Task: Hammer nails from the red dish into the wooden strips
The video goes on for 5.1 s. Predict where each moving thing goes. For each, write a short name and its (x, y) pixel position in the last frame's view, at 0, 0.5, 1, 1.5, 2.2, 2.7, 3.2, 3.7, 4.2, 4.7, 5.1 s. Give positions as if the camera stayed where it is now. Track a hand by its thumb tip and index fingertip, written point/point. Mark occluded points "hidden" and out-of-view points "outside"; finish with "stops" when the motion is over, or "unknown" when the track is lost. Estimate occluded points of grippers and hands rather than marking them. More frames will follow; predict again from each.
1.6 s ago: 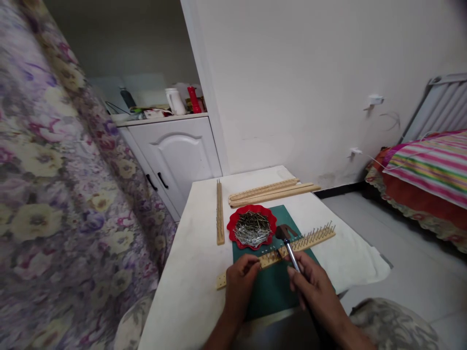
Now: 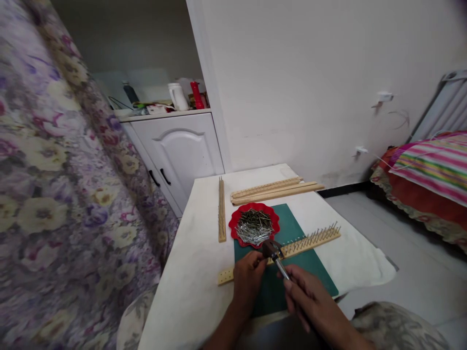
claw hammer with black grip: (287, 279) (287, 282) (298, 269) (298, 265) (297, 266) (290, 275) (294, 272) (294, 273) (282, 277) (278, 279) (296, 267)
metal nail: hidden hidden hidden hidden (269, 249) (278, 278) (258, 256) (259, 257) (261, 257) (260, 258) hidden
left hand: (264, 261)/(267, 265) (263, 262)/(267, 265) (254, 241)/(259, 242) (263, 224)/(265, 231) (263, 250)/(267, 254) (276, 280)/(280, 287) (256, 256)/(257, 257) (258, 257)/(260, 259) (259, 258)/(262, 259) (258, 258)/(261, 260) (252, 246)/(257, 246)
right hand: (282, 278)/(280, 285) (282, 280)/(281, 288) (292, 263)/(287, 263) (291, 258)/(286, 260) (286, 259)/(286, 256) (280, 274)/(278, 265) (284, 266)/(282, 261) (284, 268)/(282, 262) (275, 273)/(272, 278) (274, 278)/(271, 282) (290, 259)/(286, 262)

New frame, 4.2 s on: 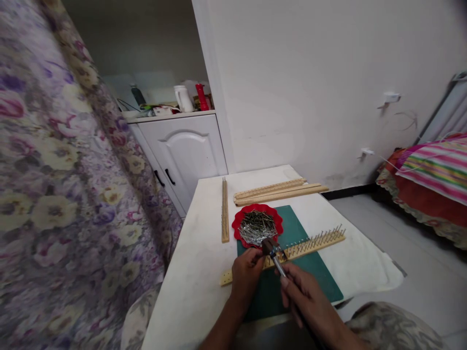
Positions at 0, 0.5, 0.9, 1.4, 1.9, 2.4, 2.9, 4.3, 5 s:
claw hammer with black grip: (285, 278) (282, 280) (300, 268) (302, 268) (302, 268) (300, 266) (294, 270) (303, 273) (289, 285)
metal nail: hidden hidden hidden hidden hidden hidden (278, 267) (262, 262) (265, 264)
left hand: (262, 258)/(266, 260) (261, 259)/(264, 261) (256, 246)/(260, 247) (263, 236)/(264, 238) (259, 237)/(261, 239) (260, 234)/(261, 237) (274, 269)/(279, 274) (260, 263)/(263, 268) (262, 266)/(266, 270)
right hand: (279, 274)/(275, 279) (277, 279)/(274, 283) (294, 260)/(289, 263) (295, 257)/(291, 262) (295, 256)/(291, 260) (292, 256)/(289, 259) (280, 260)/(281, 259) (291, 263)/(290, 260) (282, 288)/(284, 294)

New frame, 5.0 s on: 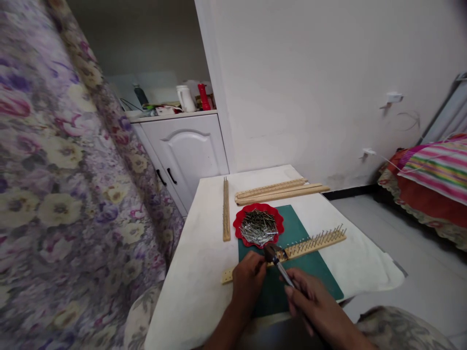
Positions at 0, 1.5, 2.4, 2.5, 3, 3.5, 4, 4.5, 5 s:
claw hammer with black grip: (290, 283) (302, 268) (305, 268) (305, 268) (299, 270) (297, 272) (300, 269) (298, 270) (282, 279)
metal nail: hidden hidden hidden hidden (280, 270) (280, 268) (258, 258) stops
left hand: (263, 264)/(267, 269) (256, 241)/(260, 244) (254, 235)/(256, 235) (253, 235)/(255, 236) (272, 270)/(272, 277) (273, 265)/(273, 267) (258, 257)/(261, 261) stops
right hand: (283, 286)/(285, 292) (295, 261)/(291, 262) (296, 259)/(294, 262) (295, 259)/(294, 261) (286, 259)/(288, 257) (284, 262)/(285, 260) (288, 261)/(288, 258) (287, 263)/(287, 261) (273, 277)/(272, 277)

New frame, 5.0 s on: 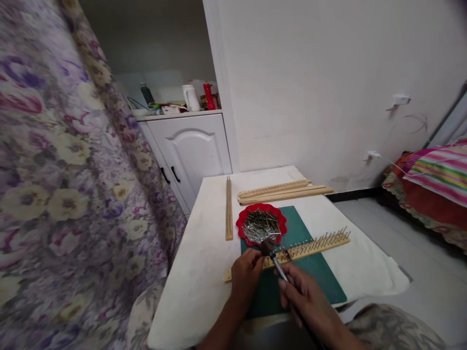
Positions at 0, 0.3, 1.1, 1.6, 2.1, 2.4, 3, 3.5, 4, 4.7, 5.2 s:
claw hammer with black grip: (285, 279) (284, 281) (301, 269) (296, 264) (293, 262) (291, 265) (288, 268) (298, 266) (298, 265) (288, 282) (287, 286)
metal nail: hidden hidden hidden hidden hidden (253, 240) (268, 261) (259, 264) (263, 263) stops
left hand: (261, 258)/(264, 261) (260, 259)/(263, 263) (249, 237)/(253, 237) (257, 234)/(259, 236) (254, 234)/(256, 236) (251, 242)/(253, 244) (264, 264)/(264, 261) (257, 264)/(258, 266) (261, 262)/(264, 267) (263, 263)/(264, 270) (261, 264)/(263, 271)
right hand: (277, 277)/(275, 277) (276, 280)/(273, 280) (292, 261)/(288, 260) (287, 258)/(285, 260) (283, 253)/(282, 258) (277, 253)/(279, 251) (273, 258)/(275, 254) (285, 254)/(285, 254) (286, 257)/(287, 257) (283, 281)/(283, 289) (281, 286)/(284, 297)

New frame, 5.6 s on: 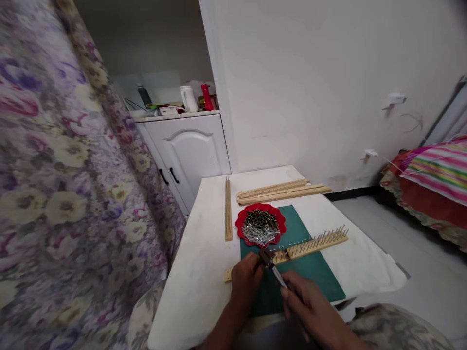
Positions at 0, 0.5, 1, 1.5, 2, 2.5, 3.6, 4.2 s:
claw hammer with black grip: (284, 286) (295, 271) (293, 265) (291, 263) (287, 265) (280, 272) (289, 266) (279, 275)
metal nail: hidden hidden hidden hidden (263, 245) (261, 273) (256, 258) (257, 259)
left hand: (260, 265)/(262, 271) (253, 258)/(257, 259) (250, 233)/(254, 233) (254, 232)/(255, 238) (264, 249)/(263, 246) (255, 272)/(255, 276) (254, 258)/(258, 262) (255, 259)/(259, 263)
right hand: (279, 287)/(282, 301) (288, 269)/(285, 272) (286, 260)/(284, 267) (284, 257)/(281, 261) (272, 259)/(274, 254) (265, 267)/(268, 259) (281, 261)/(280, 256) (274, 272)/(269, 269)

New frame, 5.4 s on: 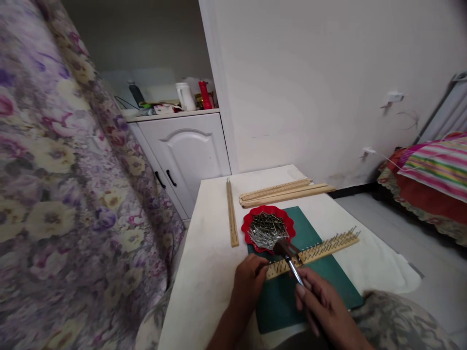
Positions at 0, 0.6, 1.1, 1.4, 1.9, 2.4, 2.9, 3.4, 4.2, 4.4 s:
claw hammer with black grip: (302, 285) (307, 277) (307, 276) (307, 277) (314, 279) (318, 279) (311, 284) (316, 281) (303, 295) (303, 299)
metal nail: hidden hidden hidden (267, 238) (292, 285) (298, 282) (290, 281) (272, 271) stops
left hand: (265, 266)/(269, 268) (260, 237)/(262, 240) (262, 237)/(265, 240) (267, 240)/(270, 242) (295, 281)/(297, 268) (298, 292)/(296, 277) (285, 280)/(285, 280) (271, 271)/(274, 276) (271, 273)/(273, 280) (270, 273)/(271, 282)
right hand: (296, 283)/(289, 278) (300, 275)/(294, 270) (299, 272)/(295, 269) (297, 272)/(295, 266) (298, 272)/(299, 262) (302, 270)/(304, 259) (296, 277)/(296, 266) (302, 270)/(302, 262) (298, 294)/(292, 292) (297, 299)/(291, 299)

